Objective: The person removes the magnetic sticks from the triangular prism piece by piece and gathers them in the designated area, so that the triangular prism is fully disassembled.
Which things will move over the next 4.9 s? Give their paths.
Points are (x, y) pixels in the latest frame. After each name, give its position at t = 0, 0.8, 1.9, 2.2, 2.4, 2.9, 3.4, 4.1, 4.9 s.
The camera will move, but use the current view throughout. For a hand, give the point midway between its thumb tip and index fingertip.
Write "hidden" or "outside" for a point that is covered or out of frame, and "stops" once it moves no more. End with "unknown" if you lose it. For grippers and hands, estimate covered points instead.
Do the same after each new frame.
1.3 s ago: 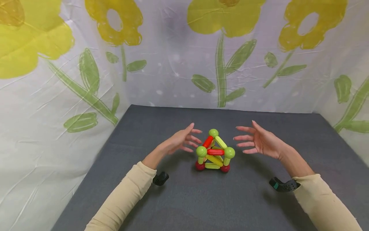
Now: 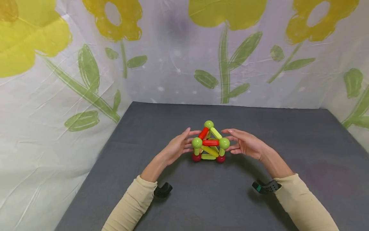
green magnetic ball: (224, 143) (225, 140) (225, 141) (224, 141) (224, 141) (234, 133) (238, 125) (242, 122) (240, 119)
left hand: (192, 130) (196, 139) stops
right hand: (221, 131) (219, 139) (217, 142) (217, 141) (218, 141) (228, 132) (232, 123) (236, 118) (237, 116)

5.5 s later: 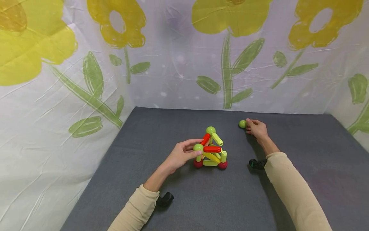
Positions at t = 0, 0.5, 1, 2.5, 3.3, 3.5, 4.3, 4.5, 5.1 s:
light green magnetic stick: (217, 139) (217, 139) (217, 139) (217, 139) (219, 140) (220, 139) (232, 141) (236, 140) (246, 137)
right hand: (242, 119) (245, 119) (244, 122) (214, 133) (211, 137) (211, 136) (227, 135) (231, 135) (242, 133)

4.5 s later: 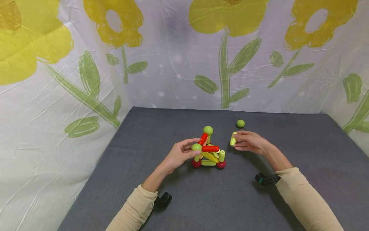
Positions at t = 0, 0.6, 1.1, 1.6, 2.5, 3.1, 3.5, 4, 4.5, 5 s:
light green magnetic stick: (234, 139) (243, 136) (248, 132) (251, 131) stops
right hand: (228, 134) (240, 133) (246, 129) (249, 130) (253, 126) (236, 127) (224, 136) (218, 153) (215, 157) (216, 154)

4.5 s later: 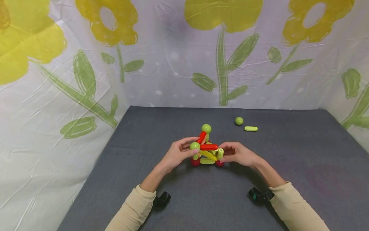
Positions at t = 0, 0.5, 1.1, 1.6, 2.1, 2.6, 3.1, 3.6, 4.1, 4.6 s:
light green magnetic stick: (220, 154) (221, 152) (231, 137) (244, 131) (250, 134) stops
right hand: (214, 156) (214, 152) (226, 135) (239, 129) (247, 132) (250, 132) (250, 132) (251, 131) (252, 130) (234, 130)

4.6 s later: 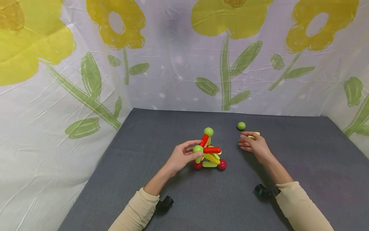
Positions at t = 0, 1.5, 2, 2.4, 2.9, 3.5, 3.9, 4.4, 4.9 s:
red magnetic stick: (212, 150) (216, 147) (224, 143) (227, 144) (231, 146) (244, 140) (246, 141) (251, 141) (254, 141)
right hand: (236, 134) (212, 145) (217, 141) (221, 138) (226, 140) (242, 136) (244, 137) (249, 138) (254, 139)

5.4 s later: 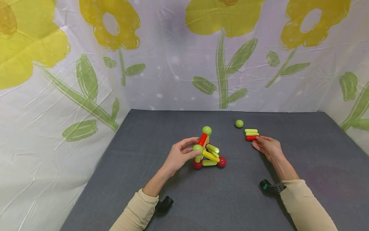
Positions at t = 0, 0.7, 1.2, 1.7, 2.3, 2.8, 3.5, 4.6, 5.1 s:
green magnetic ball: (206, 131) (206, 131) (206, 131) (206, 131) (206, 131) (206, 131) (207, 131) (210, 128) (212, 125)
right hand: (252, 136) (253, 136) (256, 134) (247, 125) (221, 128) (203, 131) (201, 132) (205, 125) (209, 120)

